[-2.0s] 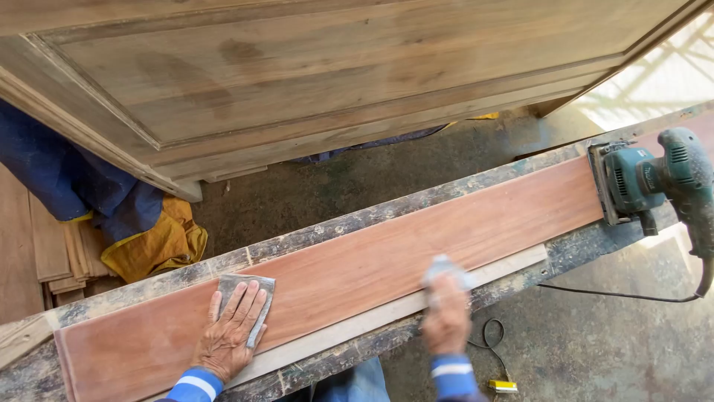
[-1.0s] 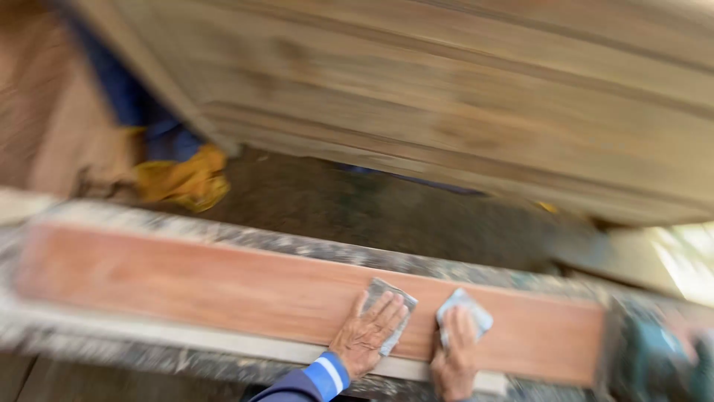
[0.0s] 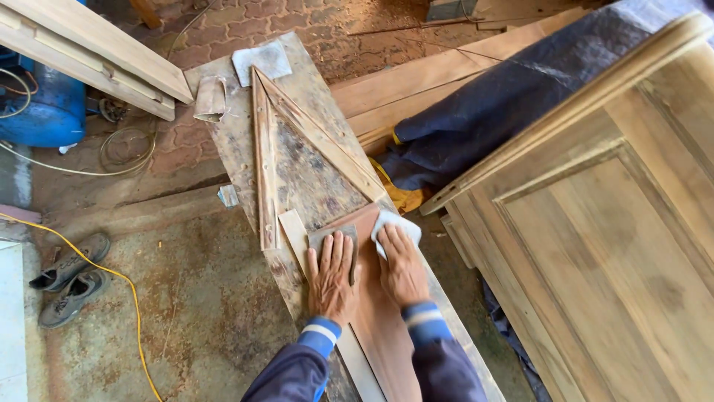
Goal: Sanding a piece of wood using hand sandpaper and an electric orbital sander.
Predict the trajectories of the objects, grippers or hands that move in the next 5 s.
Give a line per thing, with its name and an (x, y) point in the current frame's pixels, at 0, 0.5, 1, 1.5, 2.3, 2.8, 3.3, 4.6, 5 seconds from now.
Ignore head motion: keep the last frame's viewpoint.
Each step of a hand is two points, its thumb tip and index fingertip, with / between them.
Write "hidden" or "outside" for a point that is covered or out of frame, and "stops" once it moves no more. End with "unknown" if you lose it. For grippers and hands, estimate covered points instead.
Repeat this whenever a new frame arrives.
gray folded sandpaper: (332, 250) (337, 241) (337, 244) (335, 248) (332, 247) (327, 247) (294, 268) (332, 236) (340, 240)
light blue folded sandpaper: (395, 233) (446, 341) (418, 279) (379, 215) (411, 325) (356, 234) (365, 278) hidden (394, 325)
left hand: (360, 265)/(348, 236) (363, 261)/(351, 232) (363, 264)/(348, 234) (362, 267)/(345, 239) (350, 269)/(337, 240) (338, 267)/(329, 236) (287, 279)/(296, 264) (332, 255)/(328, 221) (353, 265)/(350, 234)
right hand: (385, 257)/(382, 230) (436, 357)/(432, 334) (406, 313)/(403, 277) (372, 243)/(368, 215) (400, 347)/(395, 316) (351, 273)/(343, 238) (371, 307)/(352, 277) unknown

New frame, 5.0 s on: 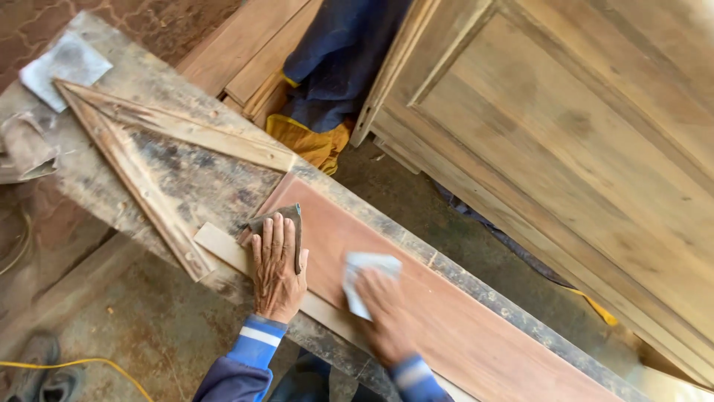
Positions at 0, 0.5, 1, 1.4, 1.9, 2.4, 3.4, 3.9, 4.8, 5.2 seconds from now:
gray folded sandpaper: (279, 230) (278, 227) (270, 229) (266, 227) (264, 225) (504, 372) (339, 238) (342, 235) stops
light blue folded sandpaper: (370, 281) (372, 261) (524, 346) (485, 311) (394, 307) outside (477, 349) (452, 313) (530, 401) (435, 337)
left hand: (304, 249)/(287, 219) (310, 247)/(292, 217) (303, 249)/(285, 218) (299, 248)/(279, 217) (293, 247)/(272, 213) (487, 377)/(519, 358) (373, 245)/(345, 220) (375, 243)/(349, 218) stops
right hand: (361, 312)/(360, 277) (358, 293)/(370, 262) (488, 354)/(497, 334) (468, 333)/(476, 309) (390, 331)/(395, 302) outside (484, 378)/(466, 347) (461, 344)/(449, 317) outside/(509, 390) (435, 377)/(428, 339)

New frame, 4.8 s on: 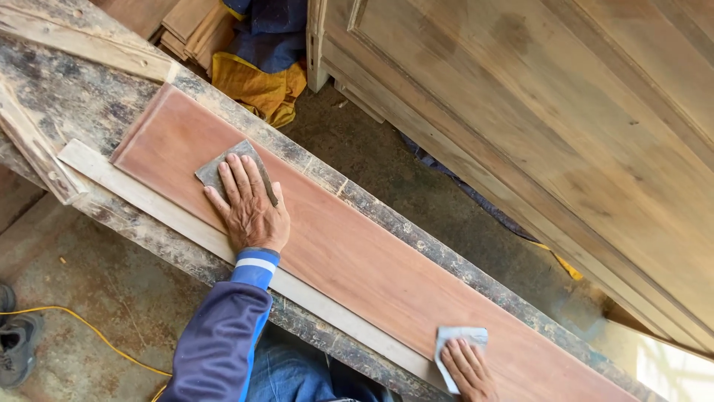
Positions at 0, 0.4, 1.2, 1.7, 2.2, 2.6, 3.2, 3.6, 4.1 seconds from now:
gray folded sandpaper: (235, 172) (234, 176) (237, 171) (235, 174) (235, 179) (231, 182) (224, 193) (479, 330) (510, 348)
light blue folded sandpaper: (461, 355) (353, 288) (427, 353) (372, 319) (358, 290) (546, 360) (548, 354) (577, 395) outside
left hand: (276, 185)/(243, 157) (277, 185)/(244, 157) (278, 183)/(247, 155) (277, 185)/(245, 156) (273, 191)/(241, 164) (269, 194)/(236, 167) (261, 198)/(229, 173) (458, 350)/(486, 328) (501, 370)/(530, 347)
right hand: (449, 364)/(438, 344) (354, 329)/(341, 288) (428, 371)/(409, 346) (376, 351)/(365, 317) (355, 330)/(359, 290) (498, 351)/(517, 336) (521, 363)/(535, 344) (551, 388)/(562, 384) (561, 392)/(580, 386)

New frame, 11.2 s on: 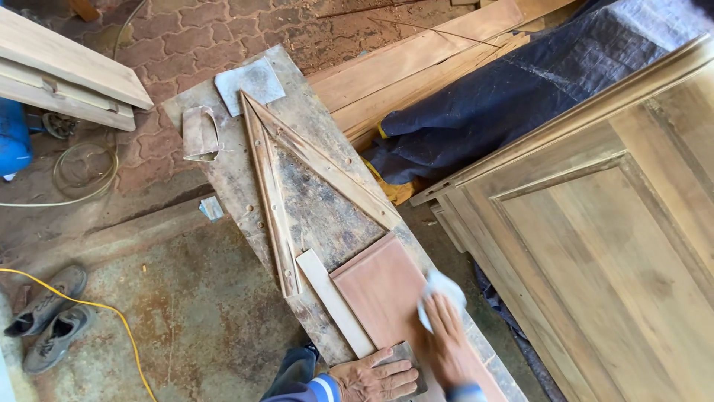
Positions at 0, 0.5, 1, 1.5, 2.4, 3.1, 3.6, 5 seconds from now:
gray folded sandpaper: (397, 371) (376, 379) (353, 263) (356, 257) (349, 251) outside outside outside
light blue folded sandpaper: (442, 299) (401, 271) (468, 373) outside (423, 392) outside outside outside
left hand: (386, 401)/(413, 386) outside/(395, 389) (359, 293)/(369, 261) (359, 287)/(370, 258) (355, 281)/(365, 250) outside outside (418, 399)/(415, 381)
right hand: (433, 334)/(428, 301) (390, 309)/(389, 274) (433, 391)/(451, 369) outside outside/(412, 386) outside outside outside

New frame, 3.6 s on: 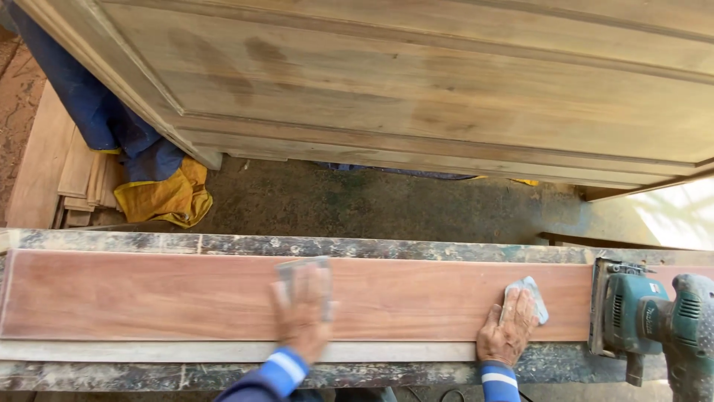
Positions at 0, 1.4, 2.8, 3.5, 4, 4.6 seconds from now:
gray folded sandpaper: (305, 287) (209, 330) hidden hidden hidden hidden
light blue folded sandpaper: (524, 301) (282, 292) hidden hidden hidden hidden
teal electric orbital sander: (653, 318) (653, 318) (653, 318) (641, 286) (673, 352) (675, 350)
long reddish wooden plank: (379, 299) (379, 299) (379, 299) (379, 299) (379, 299) (502, 272)
left hand: (334, 303)/(323, 269) (190, 329)/(210, 313) (184, 293)/(157, 259) (408, 298)/(420, 262) (390, 287)/(401, 262) (402, 282)/(393, 230)
right hand: (494, 306)/(514, 289) (281, 305)/(278, 285) (265, 345)/(269, 335) (637, 318)/(642, 326) (666, 349)/(651, 356) (688, 341)/(661, 344)

